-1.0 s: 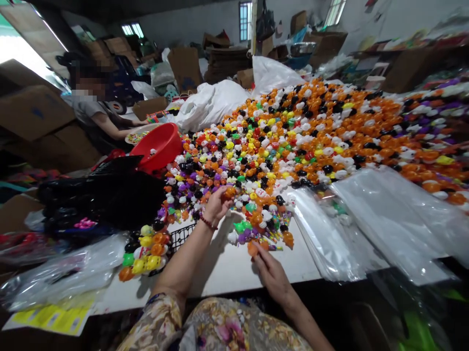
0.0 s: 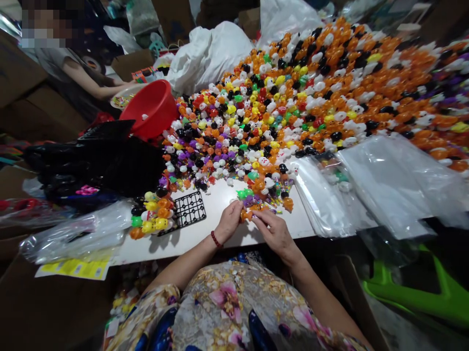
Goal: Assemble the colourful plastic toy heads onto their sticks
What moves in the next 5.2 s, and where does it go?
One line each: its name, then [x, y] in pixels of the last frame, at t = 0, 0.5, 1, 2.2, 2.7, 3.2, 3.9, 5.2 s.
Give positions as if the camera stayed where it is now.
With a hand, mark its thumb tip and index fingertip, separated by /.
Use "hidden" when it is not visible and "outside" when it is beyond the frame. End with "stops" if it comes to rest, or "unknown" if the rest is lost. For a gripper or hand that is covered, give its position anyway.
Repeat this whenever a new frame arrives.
orange pumpkin toy on stick: [247, 214] [243, 213] [258, 217] stops
orange pumpkin toy on stick: [254, 210] [261, 212] [267, 215] stops
yellow toy head: hidden hidden hidden [222, 170] [222, 171] [225, 174] [221, 175] [225, 188]
left hand: [245, 200]/[243, 212] [238, 199]/[237, 211] [226, 186]/[228, 194] [220, 164]/[223, 170] [218, 163]/[223, 171] [222, 165]/[225, 174] [219, 164]/[221, 175] [229, 190]/[227, 188]
right hand: [253, 217]/[246, 213] [245, 218]/[239, 209] [266, 163]/[263, 164] [240, 154]/[235, 148] [234, 171]/[228, 167] [233, 174]/[232, 178] [228, 176]/[232, 177] [237, 185]/[236, 187]

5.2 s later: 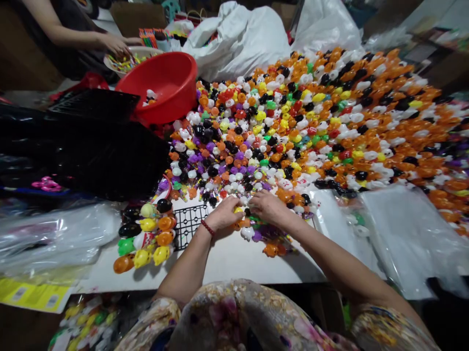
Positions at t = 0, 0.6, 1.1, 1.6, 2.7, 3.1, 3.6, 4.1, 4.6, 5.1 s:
yellow toy head: [239, 210] [236, 200] [239, 206] [242, 210] [243, 208] [244, 211] [241, 217] [241, 219] [239, 209] [242, 213]
left hand: [243, 212]/[242, 211] [239, 198]/[239, 196] [248, 206]/[251, 206] [245, 213]/[248, 212] [252, 197]/[247, 205] [252, 198]/[243, 205] [255, 202]/[242, 211] [256, 205]/[241, 213] [248, 195]/[239, 205] [236, 195]/[237, 197]
right hand: [251, 207]/[249, 208] [253, 206]/[248, 195] [252, 211]/[243, 197] [252, 216]/[243, 200] [252, 210]/[249, 209] [253, 213]/[247, 211] [250, 218]/[245, 220] [247, 220]/[244, 219] [255, 211]/[246, 203] [238, 193]/[237, 191]

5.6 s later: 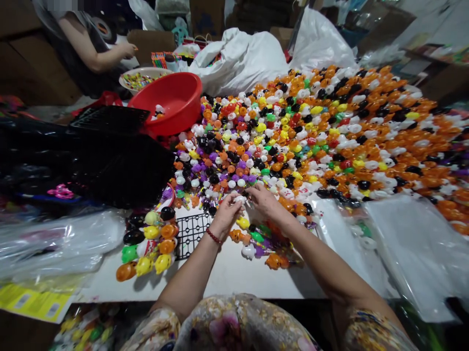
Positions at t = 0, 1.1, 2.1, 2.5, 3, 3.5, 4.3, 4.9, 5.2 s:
white toy head: hidden hidden hidden hidden hidden [263, 170] [263, 197] [252, 208] [252, 209]
left hand: [246, 201]/[240, 197] [246, 203]/[243, 201] [246, 203]/[239, 214] [233, 199]/[236, 201] [236, 210]/[242, 209] [238, 203]/[241, 200] [249, 204]/[249, 196] [238, 196]/[238, 196] [242, 198]/[241, 195]
right hand: [250, 198]/[243, 194] [255, 205]/[249, 196] [248, 215]/[237, 211] [272, 212]/[263, 208] [246, 211]/[241, 210] [262, 175]/[260, 173] [248, 201]/[248, 200] [254, 215]/[247, 202] [253, 214]/[246, 207]

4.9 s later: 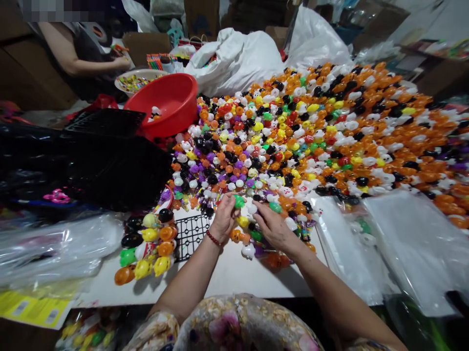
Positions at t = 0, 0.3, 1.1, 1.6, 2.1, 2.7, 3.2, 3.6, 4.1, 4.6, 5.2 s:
purple toy head: hidden hidden hidden [236, 199] [234, 196] [256, 177] [257, 204] [252, 209] [253, 212] [252, 212] [239, 203]
left hand: [236, 196]/[236, 196] [240, 198]/[240, 195] [245, 203]/[244, 205] [238, 205]/[237, 191] unknown
right hand: [252, 215]/[246, 202] [252, 214]/[245, 206] [252, 199]/[247, 195] [237, 201]/[230, 193] [236, 195]/[234, 190] [248, 182]/[247, 176] [255, 210]/[250, 196] [252, 213]/[247, 207] [252, 214]/[254, 217] [248, 214]/[252, 213] [250, 187]/[247, 184]

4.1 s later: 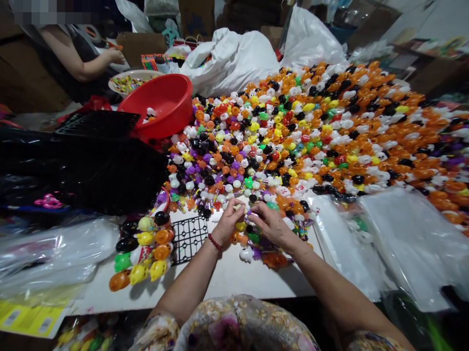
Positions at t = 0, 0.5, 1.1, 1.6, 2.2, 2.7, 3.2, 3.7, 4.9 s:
purple toy head: [250, 213] [249, 213] [236, 204] [225, 197] hidden hidden hidden hidden hidden
green toy head: [248, 182] [248, 182] [247, 185] [235, 204] [233, 199] [239, 207] [241, 209] [242, 219] [237, 212]
thin yellow toy stick: hidden hidden hidden hidden hidden [263, 197] [262, 204] [256, 218] hidden
left hand: [247, 207]/[243, 208] [249, 208]/[243, 210] [254, 216]/[248, 212] [234, 195]/[229, 190] [231, 195]/[230, 190] [238, 202]/[239, 201] [240, 201]/[242, 205] [238, 203]/[242, 216] [226, 197]/[221, 195]
right hand: [249, 215]/[251, 217] [245, 215]/[249, 214] [247, 187]/[244, 184] [233, 208]/[228, 203] [265, 185]/[264, 183] [253, 198]/[255, 197] [250, 206]/[254, 205] [245, 219]/[250, 219] [242, 196]/[238, 197]

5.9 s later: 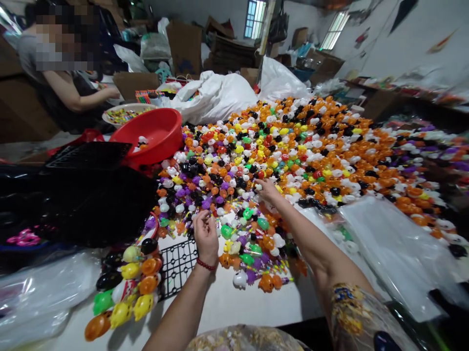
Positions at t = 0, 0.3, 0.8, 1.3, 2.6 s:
white toy head: [258, 187] [238, 203] [247, 217] [239, 228] hidden
orange toy head: hidden hidden [223, 223] [227, 227] [230, 231]
left hand: [211, 217]/[209, 212] [227, 220]/[224, 210] [224, 218]/[223, 217] [224, 217]/[227, 222] [227, 219]/[227, 231]
right hand: [257, 189]/[254, 183] [233, 206]/[229, 197] [237, 228]/[237, 207] [238, 232]/[234, 225] [235, 232]/[235, 230]

